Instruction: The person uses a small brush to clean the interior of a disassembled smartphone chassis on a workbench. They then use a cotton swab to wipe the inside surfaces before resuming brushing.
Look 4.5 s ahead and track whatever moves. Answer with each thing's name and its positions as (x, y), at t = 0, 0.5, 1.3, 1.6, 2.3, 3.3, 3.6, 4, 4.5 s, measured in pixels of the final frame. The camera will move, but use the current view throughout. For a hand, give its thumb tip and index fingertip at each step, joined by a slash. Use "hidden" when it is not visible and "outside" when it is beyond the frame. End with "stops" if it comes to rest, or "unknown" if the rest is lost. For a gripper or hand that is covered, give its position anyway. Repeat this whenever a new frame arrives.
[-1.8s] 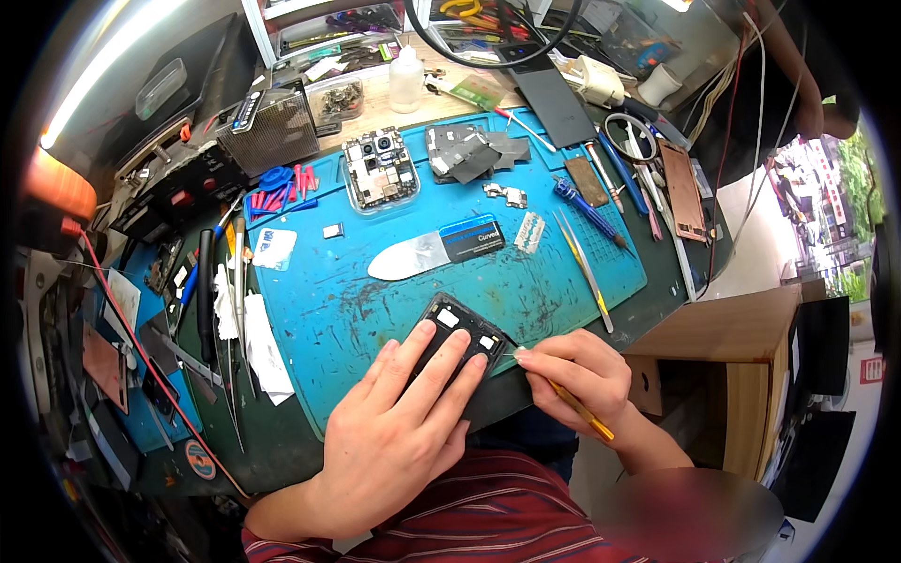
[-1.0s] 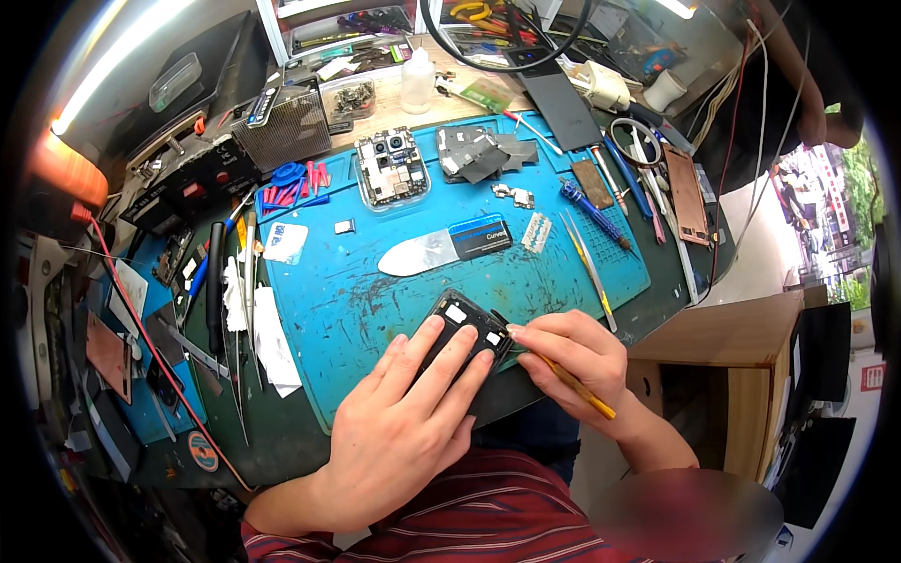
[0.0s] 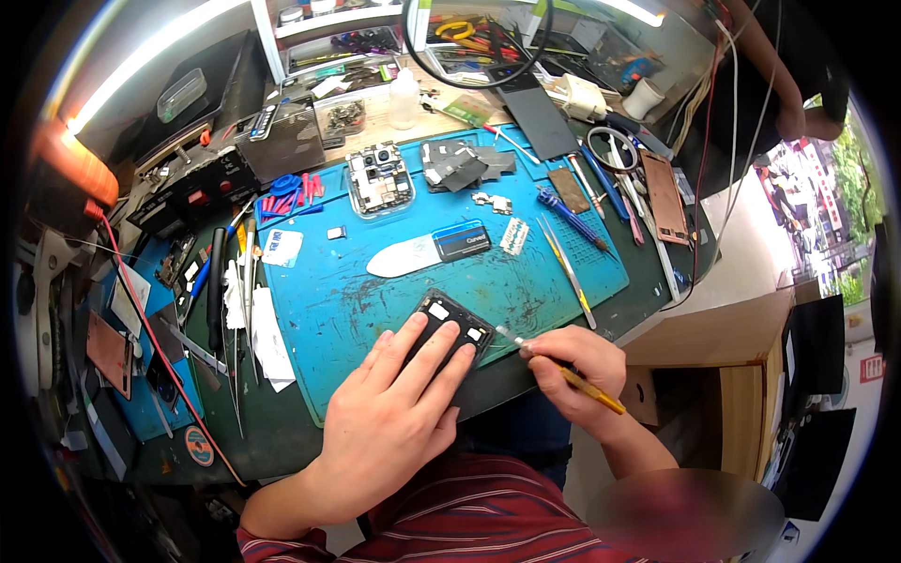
black smartphone chassis: (434, 348) (433, 348) (430, 347) (428, 347) (403, 374) (446, 367) stops
gold-handled precision knife: (566, 373) (552, 378) (555, 382) (549, 370) (606, 366) (600, 348) (597, 353) (601, 345) (604, 353)
left hand: (443, 410)/(468, 354) (440, 412)/(466, 354) (442, 413)/(466, 354) (444, 414)/(464, 352) (385, 373)/(442, 383) (471, 420)/(483, 361) (470, 420)/(481, 363) stops
right hand: (528, 361)/(530, 347) (518, 358)/(517, 349) (517, 358)/(517, 348) (507, 349)/(506, 338) (589, 341)/(576, 334) (562, 344)/(556, 330) (559, 352)/(554, 340) (570, 344)/(565, 323) (574, 354)/(564, 335)

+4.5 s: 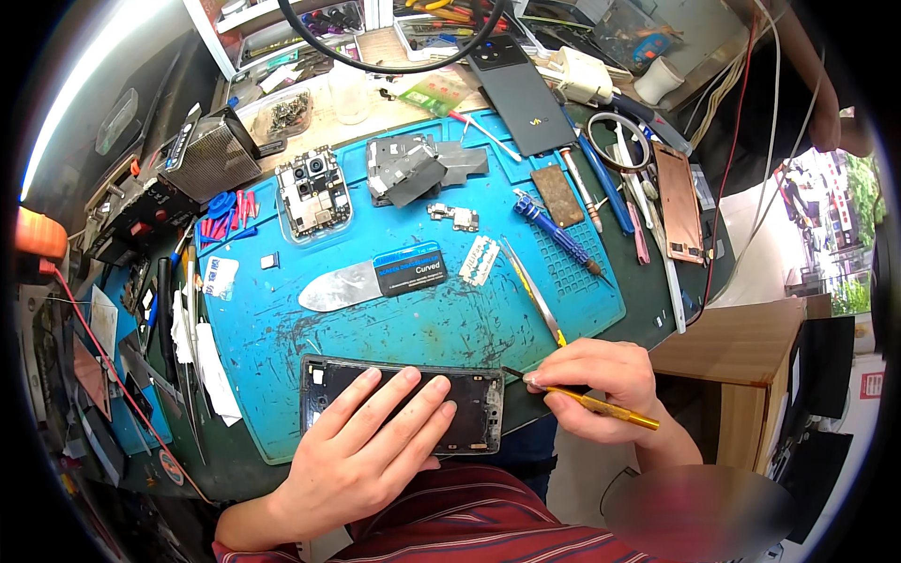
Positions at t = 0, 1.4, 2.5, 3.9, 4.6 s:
gold-handled precision knife: (583, 400) (587, 323) (583, 286) stops
metal tweezers with yellow band: (535, 294) (535, 294) (584, 381) (568, 380) (574, 379)
right hand: (547, 396)/(534, 379) (580, 307)/(563, 287) (537, 393)/(529, 380) (533, 387)/(519, 359) (537, 385)/(529, 377)

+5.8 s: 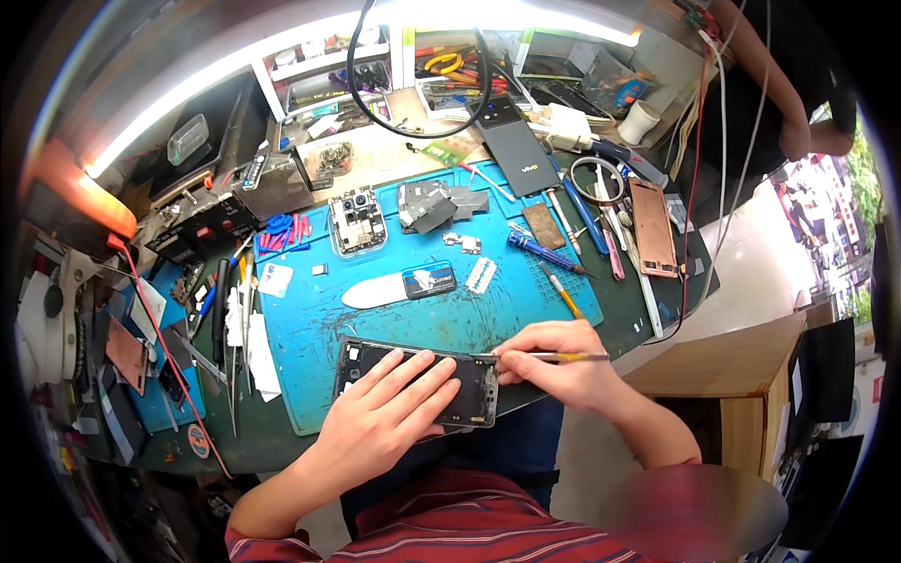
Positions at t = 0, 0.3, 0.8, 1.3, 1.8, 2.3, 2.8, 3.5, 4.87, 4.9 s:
metal tweezers with yellow band: (549, 358) (533, 348) (542, 359) (554, 364) (557, 360) (558, 352) (553, 347) (556, 349) (506, 353) (515, 354)
right hand: (511, 360)/(501, 358) (502, 354)/(493, 352) (516, 362)/(506, 352) (522, 366)/(512, 357) (522, 362)/(512, 356) (518, 356)/(508, 352) (511, 354)/(498, 349) (513, 354)/(502, 349) (471, 357)/(459, 345) (473, 357)/(461, 346)

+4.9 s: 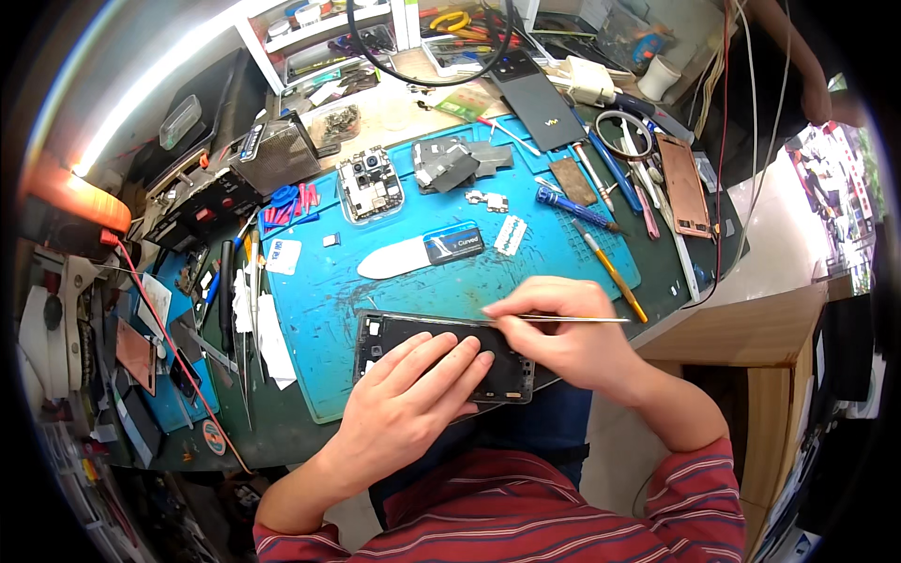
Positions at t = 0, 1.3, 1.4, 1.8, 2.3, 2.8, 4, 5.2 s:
metal tweezers with yellow band: (550, 320) (458, 299) (477, 307) (433, 293) (548, 317) (532, 314) (578, 331) (477, 303)
right hand: (505, 325)/(491, 313) (425, 311)/(414, 299) (434, 314)/(421, 301) (399, 306)/(386, 295) (511, 322)/(493, 312) (486, 325)/(467, 312) (525, 339)/(520, 327) (424, 312)/(427, 304)

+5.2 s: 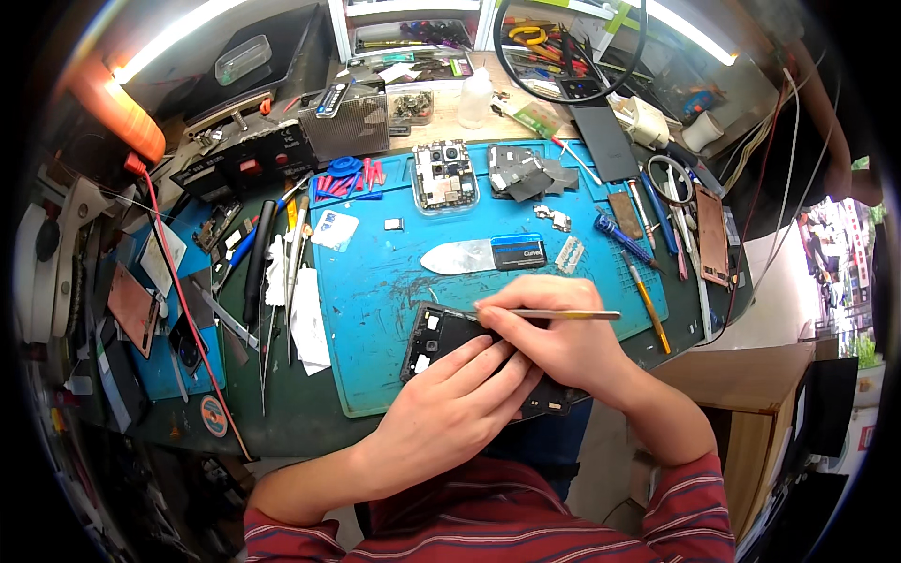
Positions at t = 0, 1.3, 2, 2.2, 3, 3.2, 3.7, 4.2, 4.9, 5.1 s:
gold-handled precision knife: (649, 304) (653, 289) (631, 374) (635, 375) (633, 377) (632, 377) (624, 373) (616, 367) stops
metal tweezers with yellow band: (542, 314) (671, 270) stops
left hand: (504, 413)/(535, 366) (497, 418)/(524, 373) (494, 419)/(514, 384) stops
right hand: (480, 315)/(480, 308) (650, 304)/(648, 270) (606, 393)/(604, 368) (612, 385)/(603, 364) (606, 385)/(597, 365) (605, 383)/(596, 363) (598, 380)/(589, 360) (587, 376)/(575, 354) stops

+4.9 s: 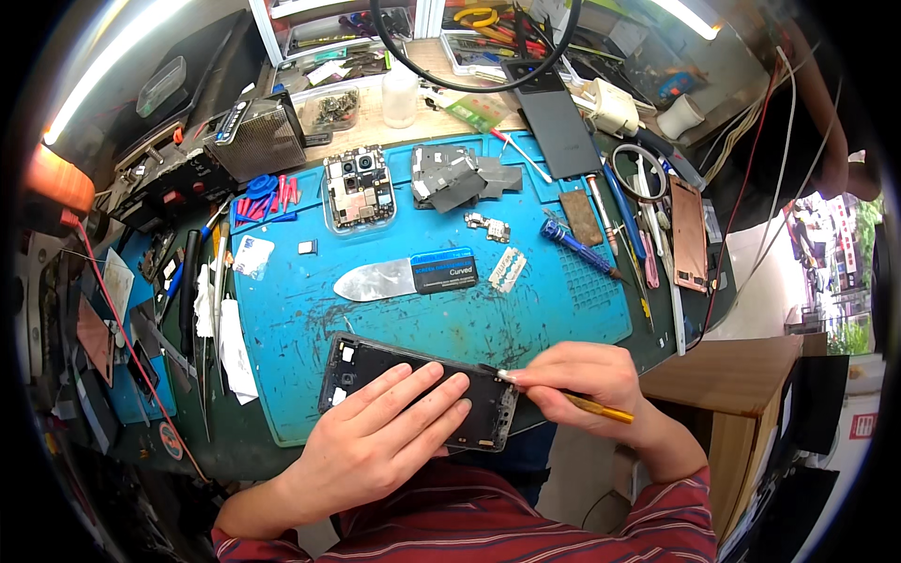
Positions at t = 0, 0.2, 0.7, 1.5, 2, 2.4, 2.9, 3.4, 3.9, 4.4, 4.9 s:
gold-handled precision knife: (560, 394) (564, 396) (552, 392) (532, 386) (525, 384) (502, 381) (479, 371) (467, 364) (471, 366) (441, 356) (531, 370)
right hand: (528, 395)/(513, 377) (529, 397)/(515, 377) (517, 391)/(503, 370) (496, 385)/(477, 364) (493, 386)/(476, 363) (470, 379)/(452, 358) (448, 370)/(428, 350) (438, 361)/(414, 341) (435, 364)/(413, 346) (410, 353)/(386, 336) (493, 370)/(474, 357)

